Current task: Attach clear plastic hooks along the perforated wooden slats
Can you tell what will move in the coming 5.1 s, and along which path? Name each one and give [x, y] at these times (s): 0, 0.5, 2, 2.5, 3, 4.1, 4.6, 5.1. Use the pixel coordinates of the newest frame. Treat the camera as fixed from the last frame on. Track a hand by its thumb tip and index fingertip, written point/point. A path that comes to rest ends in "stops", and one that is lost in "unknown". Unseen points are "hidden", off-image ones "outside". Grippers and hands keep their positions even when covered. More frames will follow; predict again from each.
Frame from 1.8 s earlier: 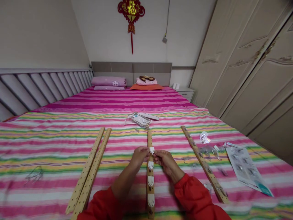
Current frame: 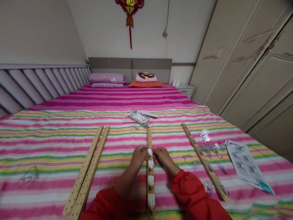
white adhesive hook: hidden hidden [220, 150] [224, 151] [231, 150] [207, 179] [222, 184] [238, 191]
clear plastic backing film: hidden hidden hidden hidden hidden [202, 172] [195, 165] [195, 167]
right hand: [152, 149]/[154, 154] [154, 146]/[156, 154] [222, 156]/[220, 156] [228, 153]/[228, 156] [238, 152]/[238, 156] [218, 192]/[219, 195] [230, 195]/[232, 198] [247, 199]/[243, 200]

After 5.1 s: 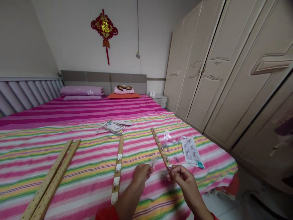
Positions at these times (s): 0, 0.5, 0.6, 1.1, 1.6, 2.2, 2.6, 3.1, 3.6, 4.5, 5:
white adhesive hook: [169, 168] [165, 171] [164, 172] [164, 171] [166, 174] [158, 172] [139, 179] [121, 181] [109, 176] [107, 171] [108, 168]
left hand: [153, 163]/[152, 168] [154, 167]/[151, 172] [154, 168]/[150, 172] [152, 171]/[150, 170] [151, 176]/[153, 170] [147, 166]/[148, 166] [139, 186]/[138, 174] [118, 187]/[120, 179] [104, 179]/[104, 177] [106, 172]/[106, 174] [107, 169]/[108, 171]
right hand: [172, 171]/[173, 174] [168, 174]/[169, 178] [166, 175]/[168, 178] [166, 175]/[167, 178] [168, 176]/[169, 179] [159, 175]/[161, 177] [146, 184]/[140, 186] [120, 188]/[122, 190] [107, 183]/[111, 184] [112, 175]/[108, 174] [110, 176]/[114, 175]

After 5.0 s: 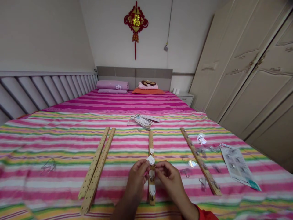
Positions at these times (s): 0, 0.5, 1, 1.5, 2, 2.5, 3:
white adhesive hook: [151, 160] [153, 151] [152, 143] stops
left hand: [151, 160]/[148, 162] [153, 150]/[150, 152] [155, 142]/[151, 143] [153, 140]/[150, 142] [150, 139]/[149, 140] stops
right hand: [154, 168]/[156, 168] [157, 150]/[157, 152] [154, 141]/[156, 143] stops

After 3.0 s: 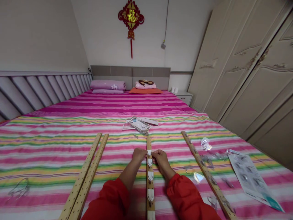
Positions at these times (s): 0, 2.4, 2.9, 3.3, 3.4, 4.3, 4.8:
white adhesive hook: hidden [224, 155] [219, 155] [230, 145] [229, 138] [196, 152] [202, 150]
clear plastic backing film: hidden hidden hidden hidden [224, 137] [191, 156] [189, 154]
right hand: [151, 151]/[154, 154] [225, 158]/[223, 158] [224, 161]/[222, 161] [231, 148]/[230, 149] [230, 140]/[233, 145] [200, 158]/[199, 160] [205, 153]/[205, 156]

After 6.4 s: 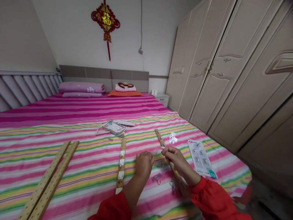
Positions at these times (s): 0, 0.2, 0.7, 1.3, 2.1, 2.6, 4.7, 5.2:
white adhesive hook: [163, 148] [163, 150] [155, 156] [131, 172] [119, 169] [116, 161] [123, 146] [123, 146]
left hand: [153, 157]/[153, 158] [152, 157]/[153, 157] [148, 157]/[147, 156] [130, 172]/[128, 167] [119, 171]/[119, 171] [116, 161]/[117, 163] unknown
right hand: [162, 151]/[165, 155] [161, 152]/[163, 156] [155, 159]/[157, 163] [133, 173]/[134, 176] [126, 173]/[126, 177] [120, 163]/[122, 166] [124, 144]/[127, 146] [124, 144]/[128, 146]

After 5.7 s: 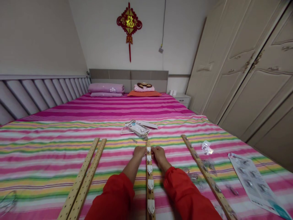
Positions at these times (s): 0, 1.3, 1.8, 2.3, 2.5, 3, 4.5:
clear plastic adhesive hook: hidden [223, 215] [221, 217] [217, 212] [202, 211] [170, 210] [149, 172]
left hand: [146, 144]/[145, 143] [143, 186]/[140, 181] [144, 187]/[140, 182] [141, 185]/[138, 180] [150, 189]/[147, 185] [166, 200]/[165, 195] [146, 163]/[147, 165]
right hand: [150, 146]/[154, 150] outside outside outside [213, 218]/outside [180, 214]/outside [156, 169]/[157, 170]

